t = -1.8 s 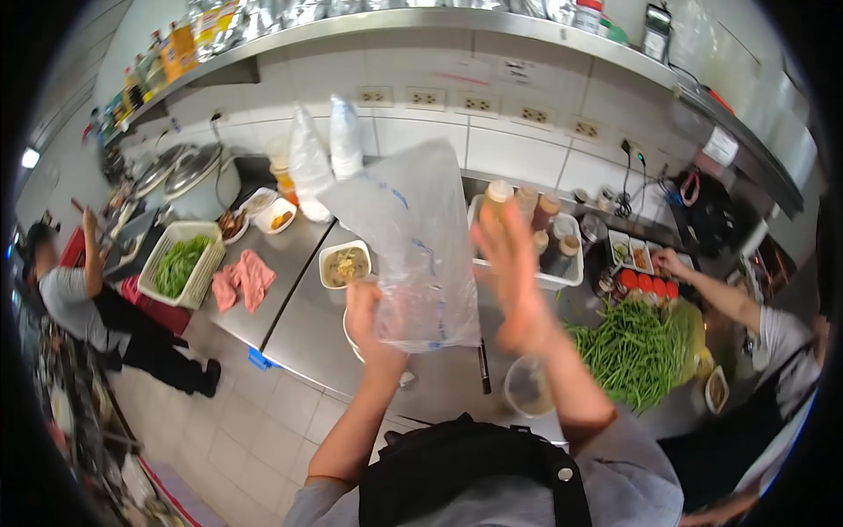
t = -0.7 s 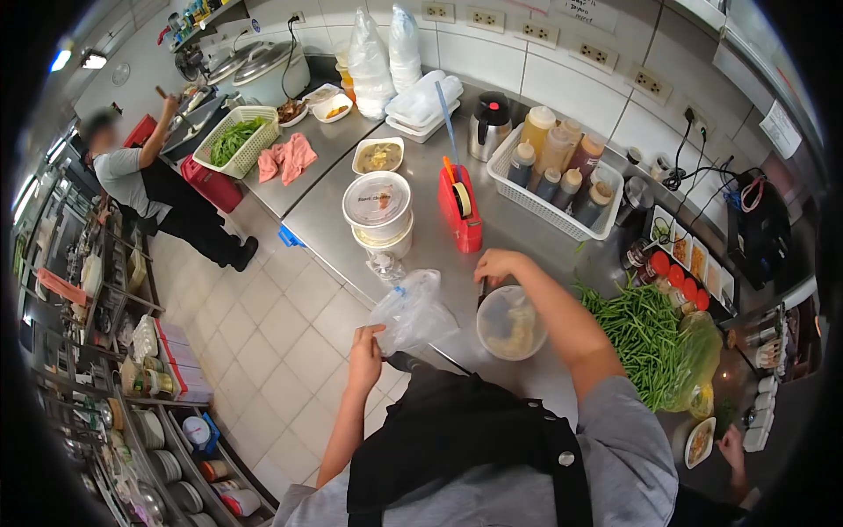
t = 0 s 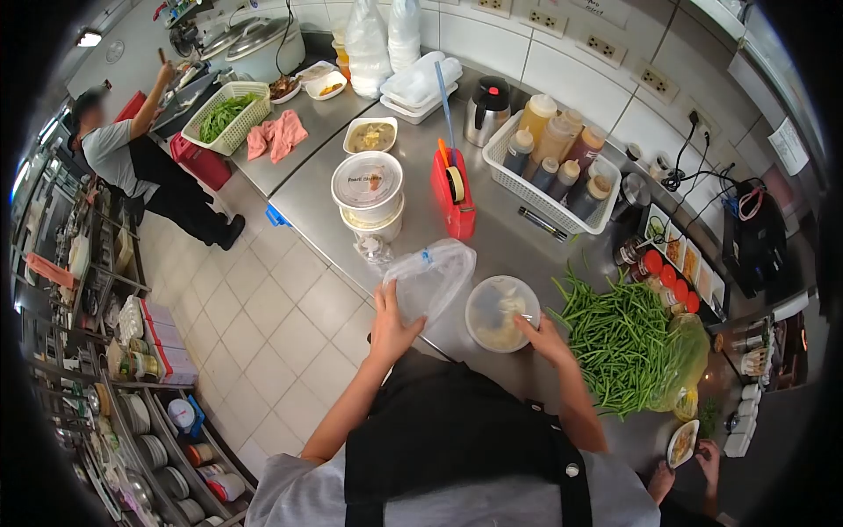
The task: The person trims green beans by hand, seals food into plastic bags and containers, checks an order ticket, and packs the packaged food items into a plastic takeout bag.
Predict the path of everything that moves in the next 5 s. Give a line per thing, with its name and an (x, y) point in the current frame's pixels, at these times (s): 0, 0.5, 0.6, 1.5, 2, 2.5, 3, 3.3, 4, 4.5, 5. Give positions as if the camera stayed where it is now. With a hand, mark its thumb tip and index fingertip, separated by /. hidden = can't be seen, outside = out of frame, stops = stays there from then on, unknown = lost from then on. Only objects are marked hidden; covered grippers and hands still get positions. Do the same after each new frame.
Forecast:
clear plastic bag: (432, 279) (447, 274) (445, 273) (454, 278) (506, 287) (445, 296) (444, 296) (443, 295) (446, 297) (481, 304) (497, 320)
round clear lidded food container: (502, 314) (499, 317) (500, 317) (513, 296) (470, 306) (478, 310) (477, 311) (477, 312) (506, 295) stops
left hand: (421, 319)/(391, 280) (431, 312)/(413, 284) (426, 309)/(411, 283) (455, 316)/(446, 285) (447, 332)/(454, 317) (441, 332)/(442, 301) (433, 323)/(438, 296) (438, 334)/(436, 302) (443, 327)/(439, 320) (466, 312)/(456, 306) (451, 329)/(452, 316)
right hand: (518, 319)/(519, 313) (529, 314)/(527, 301) (529, 314)/(528, 300) (554, 294)/(536, 286) (504, 311)/(488, 300) (509, 313)/(501, 306) (508, 321)/(507, 316) (510, 314)/(508, 313) (501, 301)/(507, 297) (512, 289)/(517, 283) (542, 303)/(540, 300)

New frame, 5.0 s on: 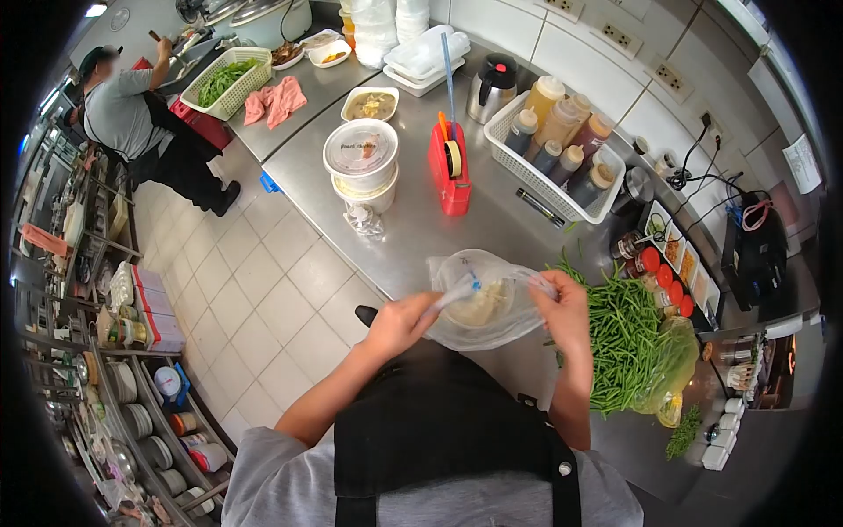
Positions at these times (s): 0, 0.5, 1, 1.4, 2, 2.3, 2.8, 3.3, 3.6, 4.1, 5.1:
clear plastic bag: (485, 303) (491, 319) (494, 314) (503, 293) (511, 281) (511, 272) (510, 268) (507, 275) (502, 276) (510, 280) (544, 249)
left hand: (436, 308)/(438, 294) (422, 285)/(422, 284) (455, 329)/(455, 334) (458, 308)/(463, 316) (467, 306)/(473, 307) (466, 284)/(463, 289) (475, 265)/(457, 260) (511, 278)/(522, 242) (499, 303)/(516, 255) (518, 279)/(523, 272) (518, 297)/(533, 234)
right hand: (533, 289)/(532, 286) (546, 279)/(538, 259) (503, 280)/(503, 268) (512, 272)/(515, 267) (519, 270)/(528, 264) (522, 263)/(527, 260) (519, 281)/(526, 267) (496, 264)/(506, 237) (499, 264)/(495, 246) (533, 273)/(529, 265) (583, 270)/(590, 262)

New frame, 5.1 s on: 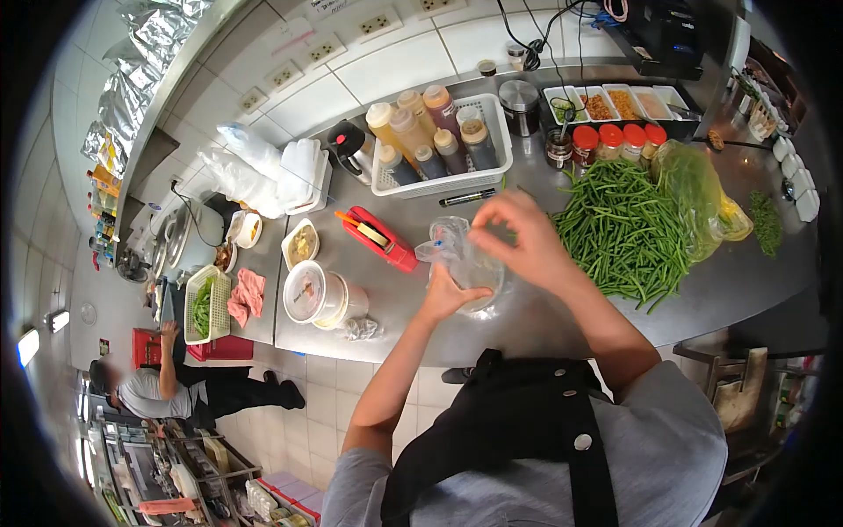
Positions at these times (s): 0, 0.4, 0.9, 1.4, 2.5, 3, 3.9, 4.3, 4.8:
clear plastic bag: (454, 250) (457, 257) (442, 273) (454, 269) (456, 271) (459, 313) (480, 302) (489, 291) (469, 324)
left hand: (488, 291)/(455, 237) (482, 299)/(442, 239) (487, 295)/(471, 240) (482, 277)/(487, 251) (443, 279)/(443, 275) (445, 314)/(450, 306) (469, 300)/(468, 297) (467, 295)/(467, 290) (457, 304)/(456, 300)
right hand: (473, 248)/(478, 234) (462, 255)/(459, 214) (448, 285)/(444, 252) (456, 279)/(453, 253) (470, 291)/(472, 305) (446, 285)/(456, 277) (515, 279)/(521, 285) (505, 296)/(506, 302) (419, 289)/(418, 285)

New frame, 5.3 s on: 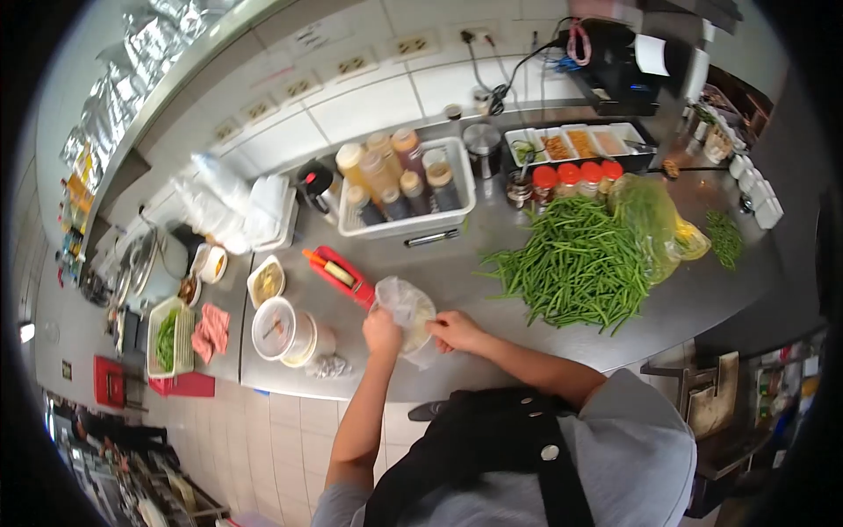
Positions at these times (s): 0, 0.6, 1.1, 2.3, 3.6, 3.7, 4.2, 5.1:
clear plastic bag: (404, 314) (417, 337) (391, 356) (341, 354) (370, 352) (370, 352) (373, 379) (388, 522)
white printed order ticket: (649, 55) (649, 55) (655, 59) (411, 319) (421, 318) (421, 318) (443, 272) outside
left hand: (390, 321)/(389, 319) (399, 342)/(402, 328) (404, 340)/(403, 331) (380, 324)/(396, 315) (401, 328)/(400, 319) (400, 327)/(399, 318) (415, 350)/(406, 333) outside
right hand: (426, 324)/(436, 334) (551, 97)/(551, 94) (674, 57)/(672, 38) (422, 316)/(407, 308) outside (447, 87)/(450, 63) (448, 269)/(439, 250) outside

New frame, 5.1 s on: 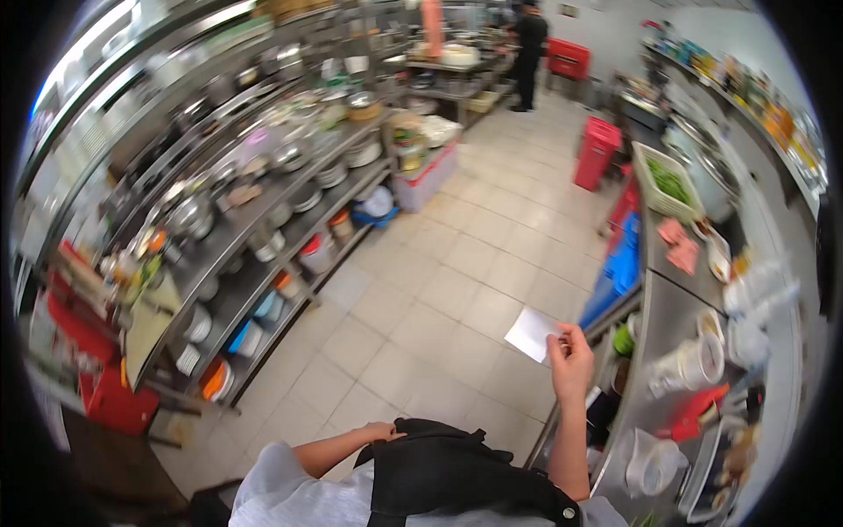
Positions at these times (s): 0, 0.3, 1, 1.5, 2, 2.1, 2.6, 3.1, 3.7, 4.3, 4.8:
white printed order ticket: (533, 335) (338, 314) (199, 269) (189, 238) (223, 204) (259, 208) (373, 179) (456, 165) (474, 96) (484, 57) (479, 33)
left hand: (407, 433)/(397, 437) (348, 430)/(352, 443) (201, 278)/(191, 269) (196, 252)/(192, 245) (223, 223)/(224, 218) (238, 217)/(240, 212) (335, 210)/(337, 210) (360, 219)/(360, 224) (448, 130)/(448, 133) (452, 138)/(452, 142) (451, 89)/(449, 92)
right hand: (556, 337)/(558, 330) (370, 313)/(369, 307) (229, 265)/(219, 268) (211, 234)/(205, 237) (245, 213)/(237, 210) (279, 217)/(272, 214) (453, 358)/(456, 360) (466, 176)/(465, 177) (522, 198)/(523, 201) (491, 62)/(489, 61) (484, 36)/(482, 35)

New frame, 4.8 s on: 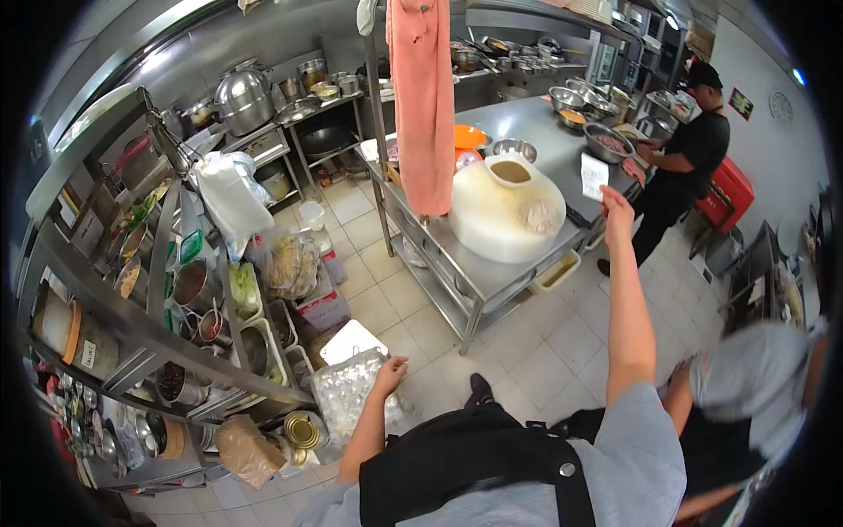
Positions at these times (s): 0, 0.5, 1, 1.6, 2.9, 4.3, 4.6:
white printed order ticket: (594, 177) (558, 40) (545, 26) hidden hidden hidden hidden
left hand: (405, 368)/(404, 364) (415, 427)/(415, 433) (442, 478)/(444, 479) (459, 509)/(461, 508) outside unknown
right hand: (606, 194)/(601, 187) (572, 52)/(567, 45) (542, 58)/(545, 47) (460, 481)/(462, 496) unknown

